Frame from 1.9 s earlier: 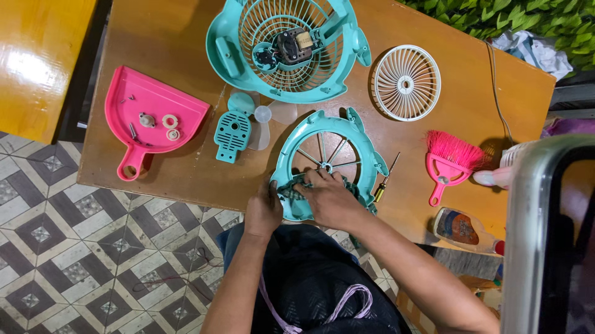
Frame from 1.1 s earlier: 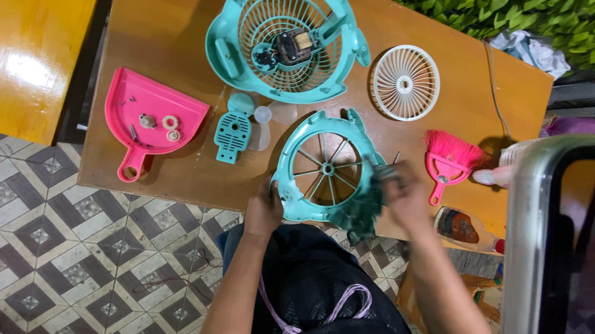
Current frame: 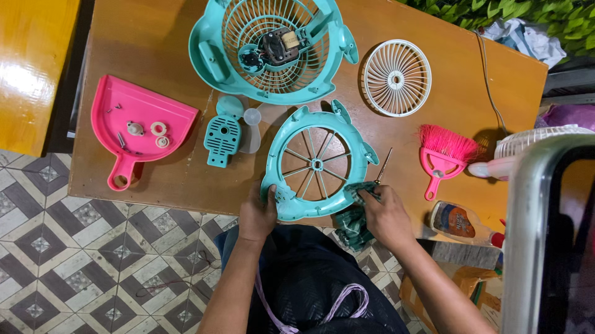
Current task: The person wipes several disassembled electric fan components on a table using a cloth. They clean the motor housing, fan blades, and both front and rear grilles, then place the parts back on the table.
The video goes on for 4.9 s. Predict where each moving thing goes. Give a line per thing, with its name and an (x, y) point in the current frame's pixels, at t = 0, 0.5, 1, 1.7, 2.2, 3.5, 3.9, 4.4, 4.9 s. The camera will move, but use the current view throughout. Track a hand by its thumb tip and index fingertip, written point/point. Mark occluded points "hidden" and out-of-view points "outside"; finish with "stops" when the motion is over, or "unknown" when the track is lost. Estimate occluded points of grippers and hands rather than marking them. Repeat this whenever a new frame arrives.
green plaid cloth: (354, 221) (351, 223) (351, 227) (366, 211) (362, 214) (361, 213) (364, 215) (362, 211) (377, 200)
right hand: (368, 208)/(361, 190) (363, 201)/(365, 190) (356, 195)/(368, 191) (371, 157)/(372, 143) (374, 163)/(371, 153) (346, 144)/(353, 135) (332, 124)/(333, 120) (348, 147)/(347, 140) (435, 146)/(437, 147)

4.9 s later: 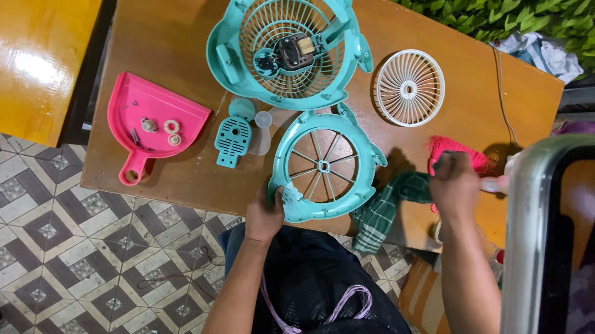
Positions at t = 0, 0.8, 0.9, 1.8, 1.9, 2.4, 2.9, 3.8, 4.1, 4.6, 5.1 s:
green plaid cloth: (386, 208) (419, 196) (425, 193) (433, 190) stops
teal spoked front fan grille: (324, 166) (319, 164) (319, 165) (322, 164) (322, 163) (356, 168) (363, 171) stops
yellow and black screwdriver: hidden hidden hidden (389, 184) (390, 183) (429, 177) (405, 197) (412, 187) stops
small teal vented motor cover: (233, 135) (233, 135) (233, 135) (233, 135) (233, 135) (233, 135) (233, 135) (217, 161) (223, 199) (228, 216) (249, 201)
teal rear fan housing with motor: (290, 50) (290, 50) (290, 50) (290, 50) (290, 50) (290, 50) (290, 50) (290, 50) (288, 53) (293, 78) (296, 105)
left hand: (281, 188)/(273, 176) (276, 187)/(270, 181) (276, 187)/(270, 180) (276, 186)/(273, 176) (277, 187)/(274, 177) (317, 190)/(305, 187) (258, 177)/(246, 166) (237, 172)/(203, 165) (238, 213)/(214, 199) (241, 227)/(220, 210) (264, 214)/(248, 199)
right hand: (444, 157)/(446, 158) (398, 212)/(401, 194) (428, 216)/(434, 201) (383, 191)/(389, 176) (386, 188)/(390, 180) (419, 179)/(432, 177) (399, 199)/(407, 194) (388, 149)/(396, 141) (342, 89)/(337, 92) (330, 123)/(329, 128) (324, 154)/(322, 161)

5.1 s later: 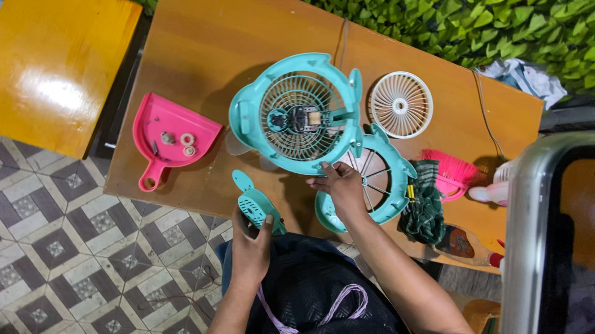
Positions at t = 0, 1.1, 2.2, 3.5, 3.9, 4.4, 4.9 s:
small teal vented motor cover: (256, 205) (312, 190) (361, 198) (369, 195) (371, 192) (325, 128) (311, 124)
left hand: (270, 216)/(255, 204) (317, 193)/(305, 179) (287, 124)/(280, 119) (271, 121)/(276, 117) (273, 121)/(278, 118) (238, 181)/(237, 171) (246, 191)/(246, 187)
right hand: (325, 163)/(322, 170) (312, 209)/(329, 172) (350, 214)/(379, 189) (359, 210)/(384, 185) (361, 208)/(388, 180) (326, 149)/(341, 109) (315, 143)/(318, 105)

